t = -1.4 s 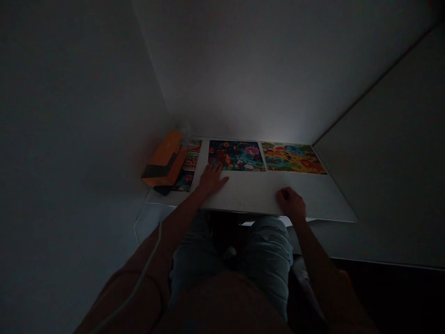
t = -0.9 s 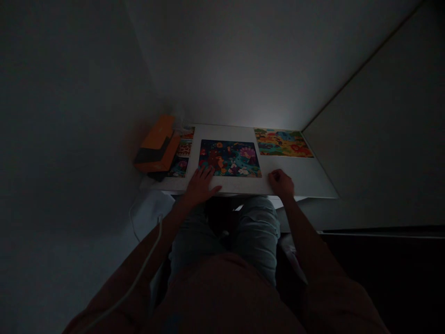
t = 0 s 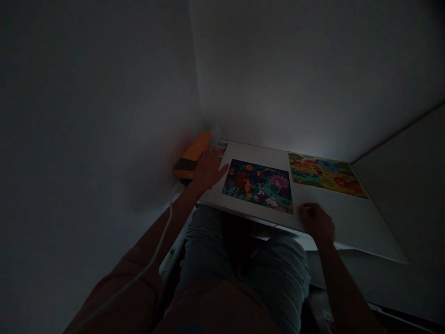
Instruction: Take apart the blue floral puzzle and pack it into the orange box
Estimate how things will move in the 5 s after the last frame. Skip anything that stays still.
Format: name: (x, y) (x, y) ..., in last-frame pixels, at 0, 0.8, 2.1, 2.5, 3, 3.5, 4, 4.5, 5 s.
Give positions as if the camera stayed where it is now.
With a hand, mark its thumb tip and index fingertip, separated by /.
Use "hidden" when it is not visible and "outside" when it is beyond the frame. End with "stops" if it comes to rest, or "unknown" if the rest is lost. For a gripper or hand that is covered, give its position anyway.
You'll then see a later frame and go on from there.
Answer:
orange puzzle box: (192, 158) (197, 156) (185, 144) (220, 170) (221, 162) (222, 164) (235, 182) stops
blue floral puzzle: (259, 185) (259, 185) (259, 185) (259, 185) (259, 185) (262, 189) (274, 193) (267, 193) (267, 193)
left hand: (226, 164)/(221, 151) (192, 168)/(187, 159) (201, 176)/(146, 155) (219, 196)/(181, 173) (223, 180)/(193, 165) (216, 181)/(190, 168) (223, 191)/(203, 168) (226, 192)/(208, 166) (228, 190)/(219, 173)
right hand: (301, 206)/(302, 206) (303, 208)/(304, 209) (303, 207)/(302, 206) (283, 210)/(278, 199) (272, 223)/(270, 204) (282, 223)/(277, 213) (285, 218)/(278, 217) (292, 200)/(287, 201) (260, 168)/(257, 170)

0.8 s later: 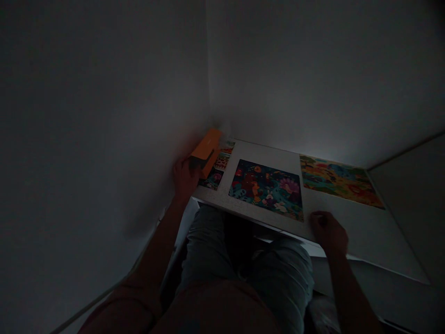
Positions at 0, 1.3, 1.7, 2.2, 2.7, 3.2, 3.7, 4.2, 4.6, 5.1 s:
orange puzzle box: (204, 154) (194, 142) (229, 171) (230, 162) (230, 164) (242, 184) stops
blue floral puzzle: (267, 188) (267, 188) (267, 188) (269, 190) (273, 194) (289, 202) stops
left hand: (199, 167)/(194, 157) (210, 178)/(153, 154) (226, 199)/(189, 173) (231, 181)/(200, 164) (224, 182)/(196, 167) (230, 193)/(210, 168) (233, 194)/(216, 166) (237, 193)/(226, 174) (235, 194)/(226, 176) unknown
right hand: (314, 216)/(315, 216) (315, 215)/(313, 213) (293, 217)/(288, 205) (280, 231)/(280, 210) (292, 231)/(286, 219) (296, 226)/(288, 224) (305, 208)/(298, 208) (272, 171)/(268, 173) (291, 187)/(287, 183) (283, 201)/(283, 190)

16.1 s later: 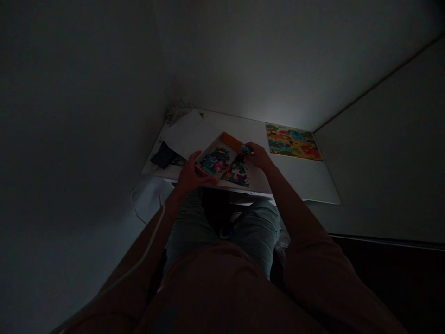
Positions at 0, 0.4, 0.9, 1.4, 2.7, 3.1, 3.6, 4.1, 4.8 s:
left hand: (215, 178)/(201, 152) (215, 179)/(200, 152) (216, 180)/(202, 151) (215, 179)/(202, 150) (222, 181)/(207, 161) (220, 181)/(204, 166) (220, 182)/(205, 167) stops
right hand: (244, 155)/(243, 151) (249, 144)/(246, 141) (238, 142)/(238, 139) (241, 171)/(244, 165) (239, 180)/(237, 176) (248, 169)/(245, 169) (256, 157)/(254, 161) (243, 160)/(243, 156) (244, 160)/(246, 154)

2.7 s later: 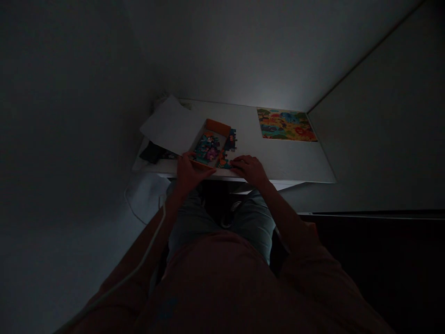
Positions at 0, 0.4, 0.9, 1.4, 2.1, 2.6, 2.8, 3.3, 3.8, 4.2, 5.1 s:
orange puzzle box: (209, 146) (207, 146) (207, 146) (207, 146) (207, 146) (200, 142) stops
dark blue puzzle section: hidden hidden hidden hidden hidden (229, 138) (229, 139) (230, 138) (230, 139) (231, 139) (219, 125)
left hand: (213, 170)/(196, 152) (211, 171)/(193, 158) (211, 173)/(195, 158) (213, 173)/(196, 155) (213, 172)/(197, 155) (206, 167)/(188, 151) (207, 167)/(189, 151) (208, 168)/(189, 151) stops
right hand: (232, 168)/(229, 164) (239, 157)/(237, 158) (246, 143)/(245, 148) (233, 147)/(233, 144) (234, 148)/(235, 141) (235, 131)/(235, 126) (232, 129)/(231, 127) (229, 130)/(231, 129) unknown

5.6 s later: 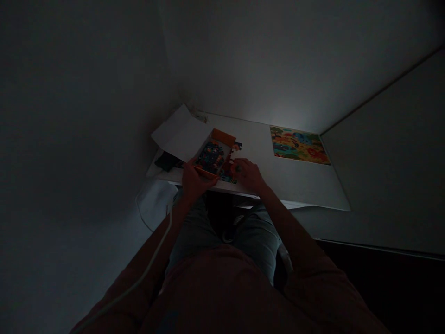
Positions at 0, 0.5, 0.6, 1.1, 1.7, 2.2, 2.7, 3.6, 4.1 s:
blue floral puzzle: (230, 167) (243, 162) (247, 163) (249, 166) (249, 170) (250, 172) (248, 173) (249, 173) (251, 163)
teal puzzle corner section: hidden (236, 174) (240, 174) (240, 177) (241, 184) (244, 186) (244, 188) (246, 187) (241, 174)
left hand: (217, 178)/(199, 157) (210, 174)/(189, 155) (211, 174)/(190, 155) (217, 180)/(200, 162) (232, 205)/(231, 204) unknown
right hand: (233, 171)/(230, 162) (250, 182)/(244, 172) (253, 185)/(248, 173) (242, 194)/(240, 175) (244, 198)/(241, 182) (259, 191)/(252, 197) (258, 194)/(252, 198) (253, 191)/(252, 196) (249, 178)/(249, 185)

